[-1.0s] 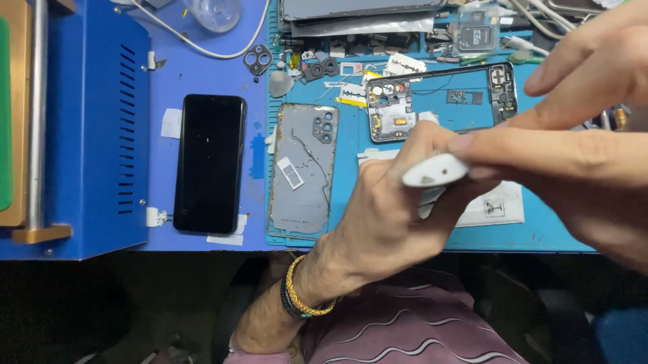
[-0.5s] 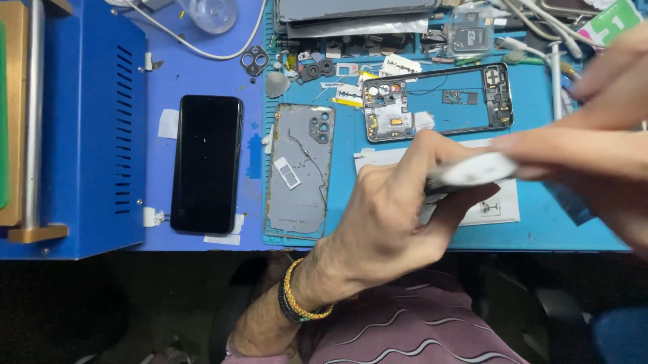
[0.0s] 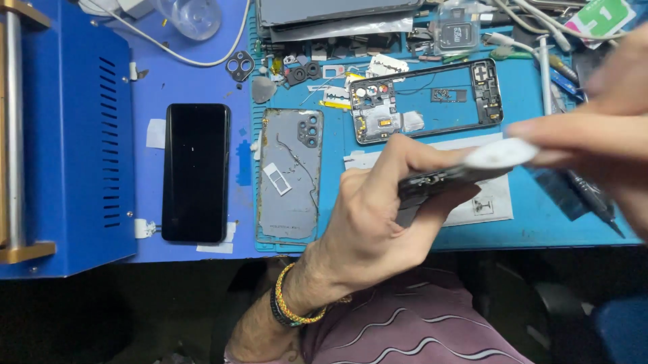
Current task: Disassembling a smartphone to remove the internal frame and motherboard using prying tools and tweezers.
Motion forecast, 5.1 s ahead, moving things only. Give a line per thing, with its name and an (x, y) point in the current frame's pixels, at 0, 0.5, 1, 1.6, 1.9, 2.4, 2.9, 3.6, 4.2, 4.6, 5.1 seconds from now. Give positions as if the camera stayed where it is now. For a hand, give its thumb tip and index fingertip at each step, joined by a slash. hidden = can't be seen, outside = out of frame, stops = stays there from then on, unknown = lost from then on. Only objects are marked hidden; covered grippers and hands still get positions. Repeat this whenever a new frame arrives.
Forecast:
black smartphone assembly with exposed battery and motherboard: (437, 186) (402, 183) (406, 165) (401, 179) (403, 182) (389, 184) (392, 181) (394, 176) (407, 185) (398, 219) (421, 212)
white cleaning brush: (502, 157) (545, 144) (480, 170) (401, 159) (397, 169) (395, 184) (410, 191) (476, 181) (502, 204) (510, 192) (519, 175)
left hand: (469, 196)/(449, 167) (407, 152)/(376, 95) (370, 158)/(366, 139) (377, 171)/(343, 157) (389, 180)/(349, 166) (389, 182)/(348, 172) (373, 182)/(349, 172) (375, 179)/(342, 170) (371, 183)/(342, 175) (361, 241)/(353, 196) (366, 236)/(404, 199)

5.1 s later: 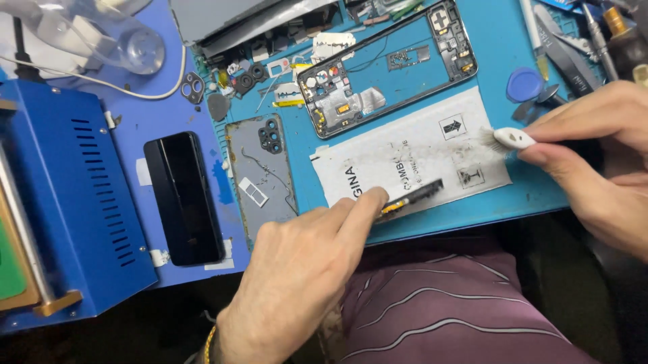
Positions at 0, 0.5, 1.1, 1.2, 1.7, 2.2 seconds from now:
black smartphone assembly with exposed battery and motherboard: (395, 207) (390, 161) (383, 177) (403, 164) (405, 160) (360, 160)
white cleaning brush: (512, 139) (506, 93) (395, 141) (516, 105) (553, 98) (627, 63)
left hand: (340, 243)/(373, 197) (398, 194)/(369, 164) (390, 197)/(370, 155) (393, 199)/(374, 164) (395, 201)/(370, 163) (382, 193)/(347, 159)
right hand: (523, 144)/(533, 134) (565, 73)/(547, 76) (507, 92)/(509, 84) (511, 100)/(514, 87) (557, 94)/(559, 82) (617, 87)/(595, 95)

